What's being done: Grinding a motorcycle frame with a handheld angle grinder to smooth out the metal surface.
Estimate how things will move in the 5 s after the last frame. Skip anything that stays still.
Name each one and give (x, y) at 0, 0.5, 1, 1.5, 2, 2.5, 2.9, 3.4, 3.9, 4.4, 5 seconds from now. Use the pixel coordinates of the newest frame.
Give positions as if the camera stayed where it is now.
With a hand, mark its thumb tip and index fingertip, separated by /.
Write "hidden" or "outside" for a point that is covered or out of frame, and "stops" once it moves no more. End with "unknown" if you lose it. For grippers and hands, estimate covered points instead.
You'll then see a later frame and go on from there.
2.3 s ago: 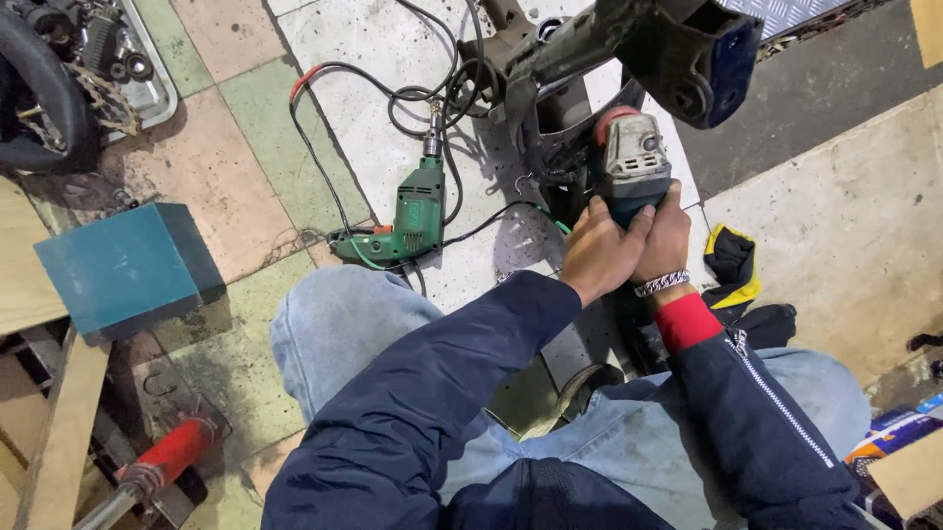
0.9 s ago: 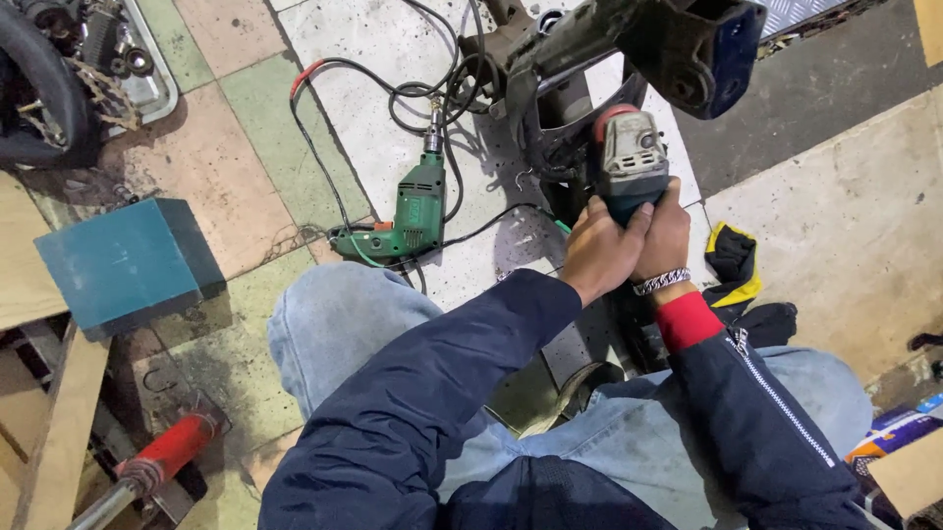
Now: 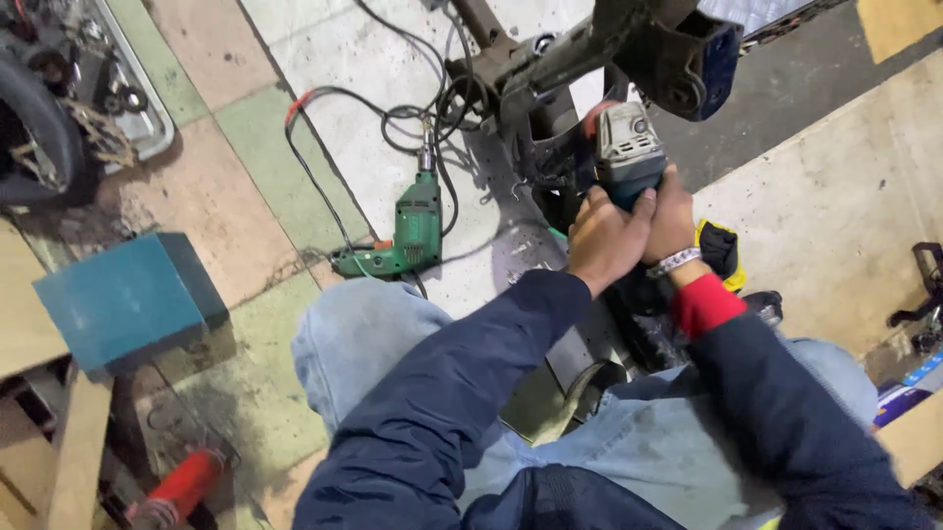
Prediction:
teal and grey angle grinder with red cup brush: (629, 169) (662, 174) (639, 131) (628, 136) (596, 156) (578, 159) (609, 152) (580, 170) (586, 174) (602, 168) (590, 174)
left hand: (650, 194)/(606, 200) (700, 203)/(668, 232) (681, 149)/(641, 174) (665, 145)/(616, 143) (629, 157)/(609, 171) (618, 165)/(588, 164) (646, 146)/(617, 157) (609, 193)/(561, 184) (615, 187)/(562, 179) (628, 186)/(567, 172) (623, 193)/(562, 179)
right hand: (642, 195)/(659, 174) (667, 206)/(688, 193) (638, 158)/(658, 125) (615, 172)/(641, 127) (616, 157)/(635, 132) (609, 172)/(620, 159) (621, 170)/(626, 168) (592, 198)/(583, 164) (593, 203)/(582, 174) (596, 188)/(585, 189) (599, 184)/(576, 193)

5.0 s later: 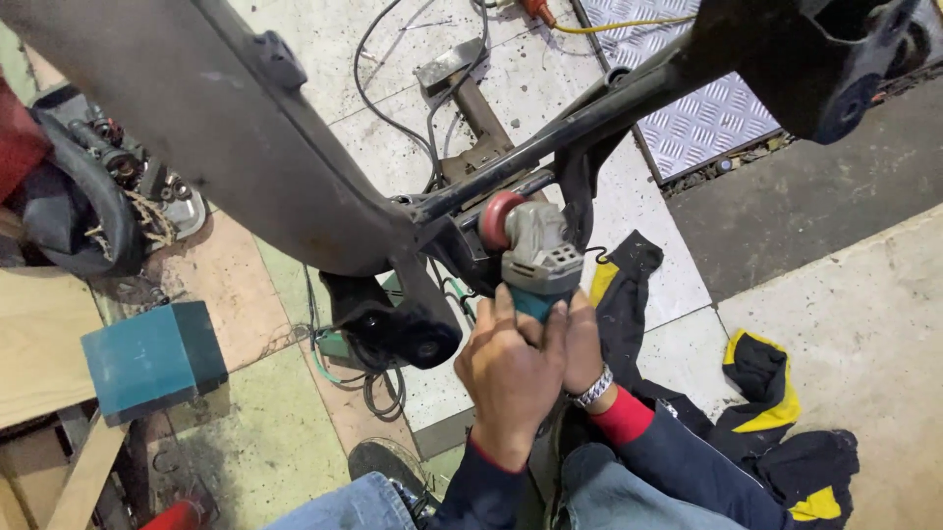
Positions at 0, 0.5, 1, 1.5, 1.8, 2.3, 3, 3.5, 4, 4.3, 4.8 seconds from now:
teal and grey angle grinder with red cup brush: (541, 281) (548, 290) (555, 272) (582, 274) (564, 271) (572, 266) (566, 268) (561, 269) (559, 267) (579, 261) (596, 235)
left hand: (561, 312)/(504, 287) (565, 317)/(510, 287) (576, 302)/(523, 281) (582, 305)/(572, 323) (570, 295)/(567, 305) (571, 298)/(556, 288) (569, 305)/(547, 286) (567, 305)/(544, 285) (564, 307)/(545, 285) (581, 298)/(558, 276) (596, 258)/(568, 242)
right hand: (555, 290)/(537, 294) (567, 303)/(552, 306) (547, 297)/(556, 281) (567, 291)/(584, 280) (580, 300)/(606, 279) (569, 289)/(593, 279) (565, 295)/(585, 292) (561, 296)/(577, 290) (560, 299)/(572, 285) (565, 291)/(593, 278) (617, 245)/(622, 257)

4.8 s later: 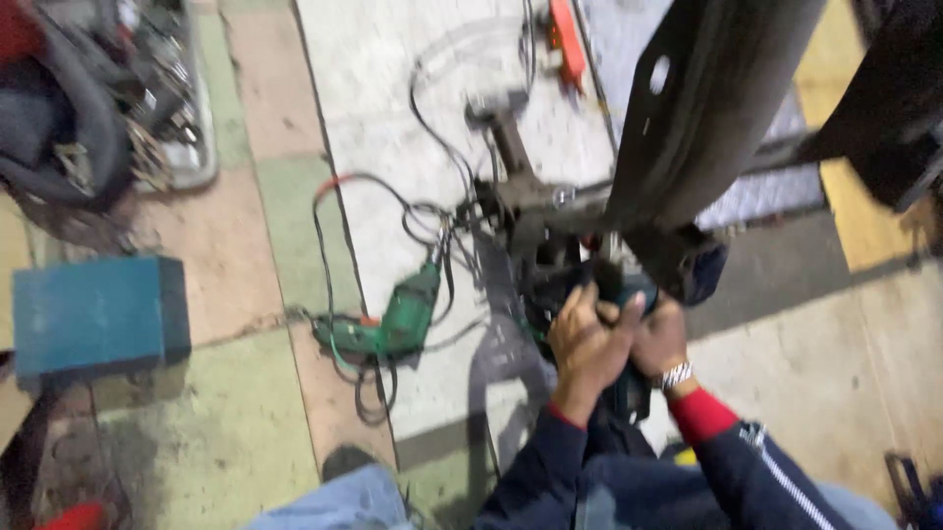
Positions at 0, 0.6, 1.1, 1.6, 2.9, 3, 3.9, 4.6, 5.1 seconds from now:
teal and grey angle grinder with red cup brush: (625, 289) (617, 298) (620, 337) (618, 334) (679, 299) (686, 296) (718, 285) (738, 291) (720, 277)
left hand: (645, 303)/(598, 290) (643, 309)/(603, 297) (642, 310)/(627, 296) (644, 310)/(633, 293) (668, 313)/(656, 288) (671, 312)/(660, 289) (708, 322)/(699, 301) (725, 328)/(722, 299) (715, 317)/(713, 275)
right hand: (635, 302)/(632, 313) (626, 304)/(634, 306) (629, 312)/(645, 307) (626, 315)/(650, 302) (637, 302)/(680, 290) (636, 303)/(681, 290) (669, 305)/(729, 288) (691, 303)/(755, 282) (694, 306)/(751, 272)

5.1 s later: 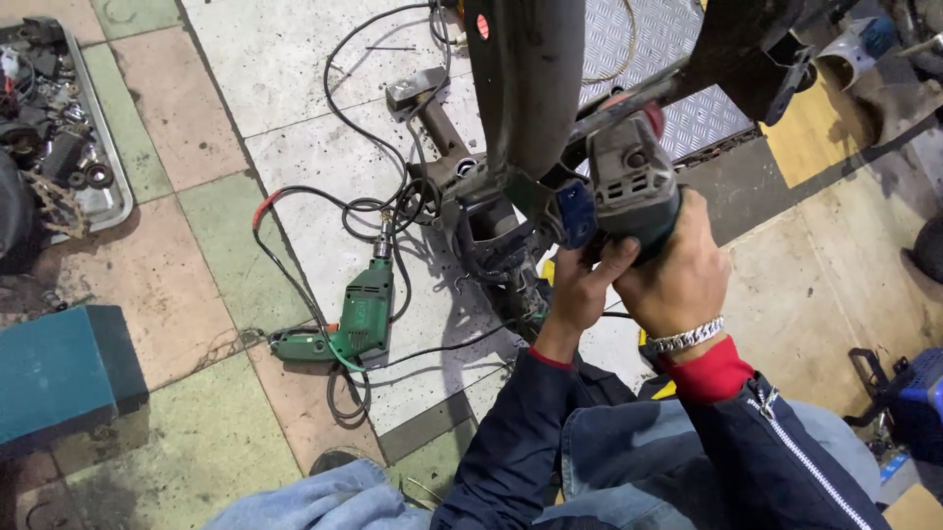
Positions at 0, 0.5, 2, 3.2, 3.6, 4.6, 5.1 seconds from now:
teal and grey angle grinder with red cup brush: (637, 206) (625, 208) (655, 216) (632, 231) (617, 240) stops
left hand: (638, 248)/(631, 205) (622, 253)/(615, 218) (660, 254)/(654, 224) (638, 259)/(634, 242) (627, 265)/(621, 242) (629, 267)/(616, 239) (623, 262)/(617, 242)
right hand: (617, 241)/(664, 195) (614, 244)/(653, 190) (629, 243)/(671, 205) (622, 260)/(664, 201) (610, 270)/(634, 212) stops

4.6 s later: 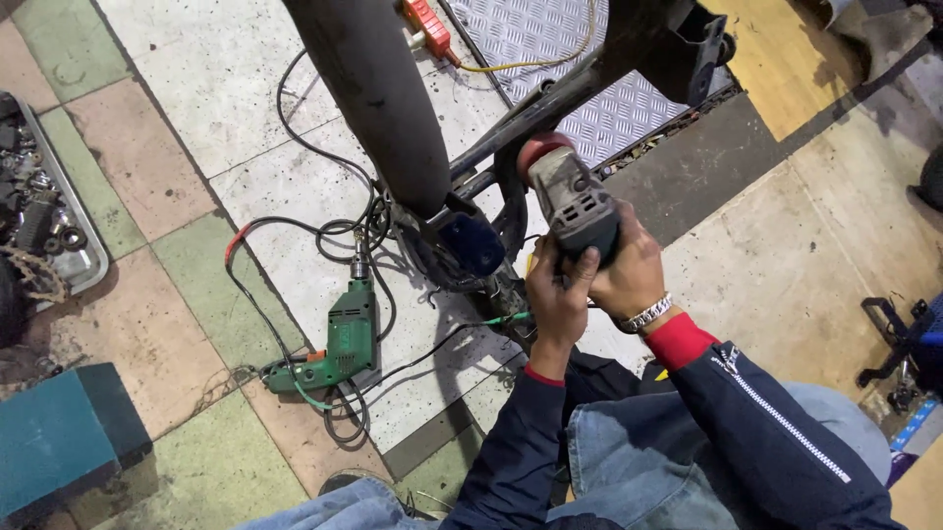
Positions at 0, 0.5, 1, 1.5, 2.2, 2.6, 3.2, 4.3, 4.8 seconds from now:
teal and grey angle grinder with red cup brush: (585, 225) (579, 223) (584, 223) (583, 224) (572, 221) (567, 220) (587, 227) (603, 219) (592, 223)

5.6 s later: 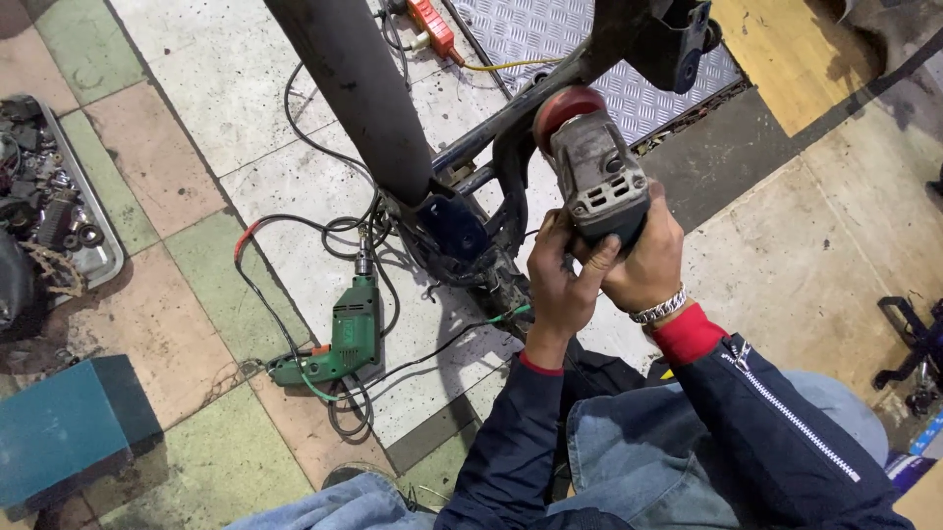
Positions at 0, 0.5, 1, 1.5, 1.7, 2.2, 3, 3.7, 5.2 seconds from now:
teal and grey angle grinder with red cup brush: (609, 208) (593, 197) (632, 199) (624, 198) (645, 194) (670, 216) (554, 296) (564, 284) (558, 288)
left hand: (616, 240)/(599, 204) (603, 233)/(592, 192) (637, 235)/(612, 194) (669, 217)/(606, 183) (675, 220)/(612, 188) (717, 250)/(647, 198) (595, 334)/(550, 315) (599, 298)/(564, 279) (590, 298)/(545, 290)
right hand: (581, 236)/(623, 186) (578, 227)/(619, 170) (592, 224)/(640, 181) (574, 238)/(596, 215) (613, 229)/(598, 197) (612, 236)/(635, 223) (534, 345)/(561, 285) (541, 317)/(566, 286) (533, 309)/(559, 285)

